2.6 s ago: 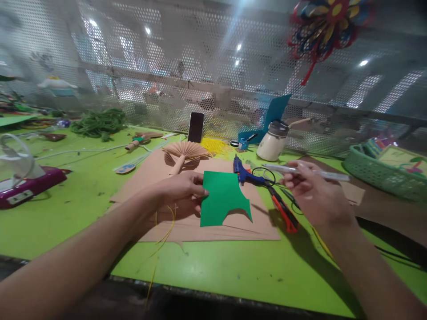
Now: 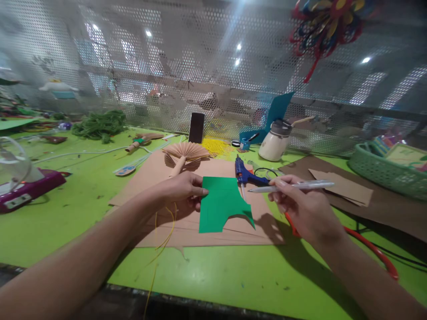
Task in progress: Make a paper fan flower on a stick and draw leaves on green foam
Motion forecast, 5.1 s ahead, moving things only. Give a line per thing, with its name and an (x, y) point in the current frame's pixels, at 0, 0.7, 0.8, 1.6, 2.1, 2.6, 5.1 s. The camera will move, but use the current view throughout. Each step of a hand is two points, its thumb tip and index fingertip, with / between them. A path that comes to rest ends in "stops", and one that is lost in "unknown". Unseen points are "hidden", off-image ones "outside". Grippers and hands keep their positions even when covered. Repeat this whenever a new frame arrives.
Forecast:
silver-white pen: (292, 188) (289, 188) (289, 188) (285, 189) (274, 192) (268, 190) (260, 198)
right hand: (275, 181)/(273, 186) (274, 182)/(272, 188) (273, 182)/(271, 188) (268, 184)/(266, 189) (262, 187)/(254, 187) (245, 186)/(251, 198) (243, 189)/(241, 197)

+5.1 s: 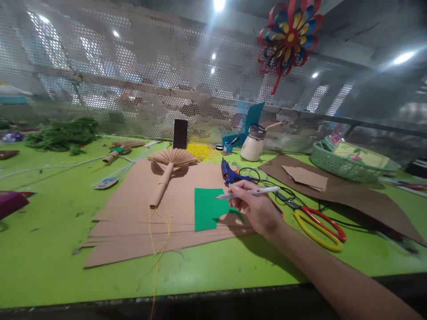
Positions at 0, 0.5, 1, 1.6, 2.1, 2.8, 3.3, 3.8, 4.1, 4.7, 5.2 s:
silver-white pen: (248, 193) (248, 193) (249, 195) (247, 195) (242, 199) (228, 203) (231, 206) (233, 205) stops
right hand: (233, 187)/(232, 195) (231, 188)/(231, 197) (232, 191)/(232, 194) (231, 189)/(227, 196) (228, 194)/(226, 202) (214, 200)/(216, 210) (215, 203)/(219, 213) (217, 202)/(220, 211) (215, 202)/(219, 211) (216, 203)/(220, 212) (218, 205)/(222, 212)

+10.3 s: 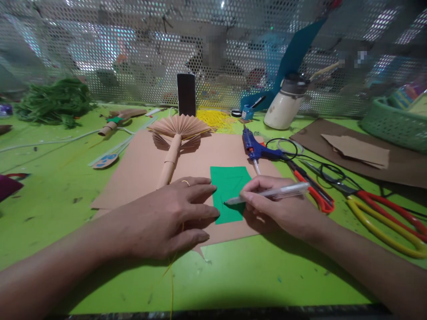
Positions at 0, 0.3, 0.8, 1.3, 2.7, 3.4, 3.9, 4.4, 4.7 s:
silver-white pen: (267, 195) (270, 191) (270, 193) (271, 193) (275, 192) (278, 192) (278, 189) (276, 189) (271, 191)
right hand: (241, 195)/(244, 203) (245, 191)/(250, 201) (243, 194)/(250, 203) (244, 195)/(250, 204) (248, 192)/(255, 201) (250, 194)/(258, 202) (251, 192)/(258, 201) (249, 189)/(255, 197) (245, 192)/(246, 200)

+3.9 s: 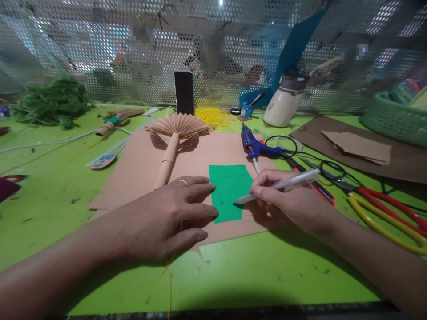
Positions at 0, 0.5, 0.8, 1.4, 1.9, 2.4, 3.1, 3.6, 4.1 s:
silver-white pen: (277, 188) (275, 187) (269, 189) (267, 193) (277, 187) stops
right hand: (250, 191)/(256, 199) (247, 188)/(253, 195) (243, 191)/(245, 198) (239, 193)/(243, 203) (247, 188)/(254, 198) (246, 193)/(254, 200) (249, 188)/(256, 196) stops

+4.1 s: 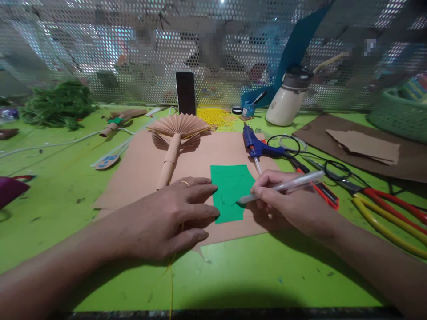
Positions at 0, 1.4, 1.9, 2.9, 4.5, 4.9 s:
silver-white pen: (280, 188) (275, 193) (276, 193) (280, 190) (279, 190) (292, 185)
right hand: (251, 190)/(258, 199) (243, 190)/(251, 203) (243, 192)/(253, 205) (246, 187)/(256, 199) (254, 181)/(247, 187) (275, 170)/(249, 171)

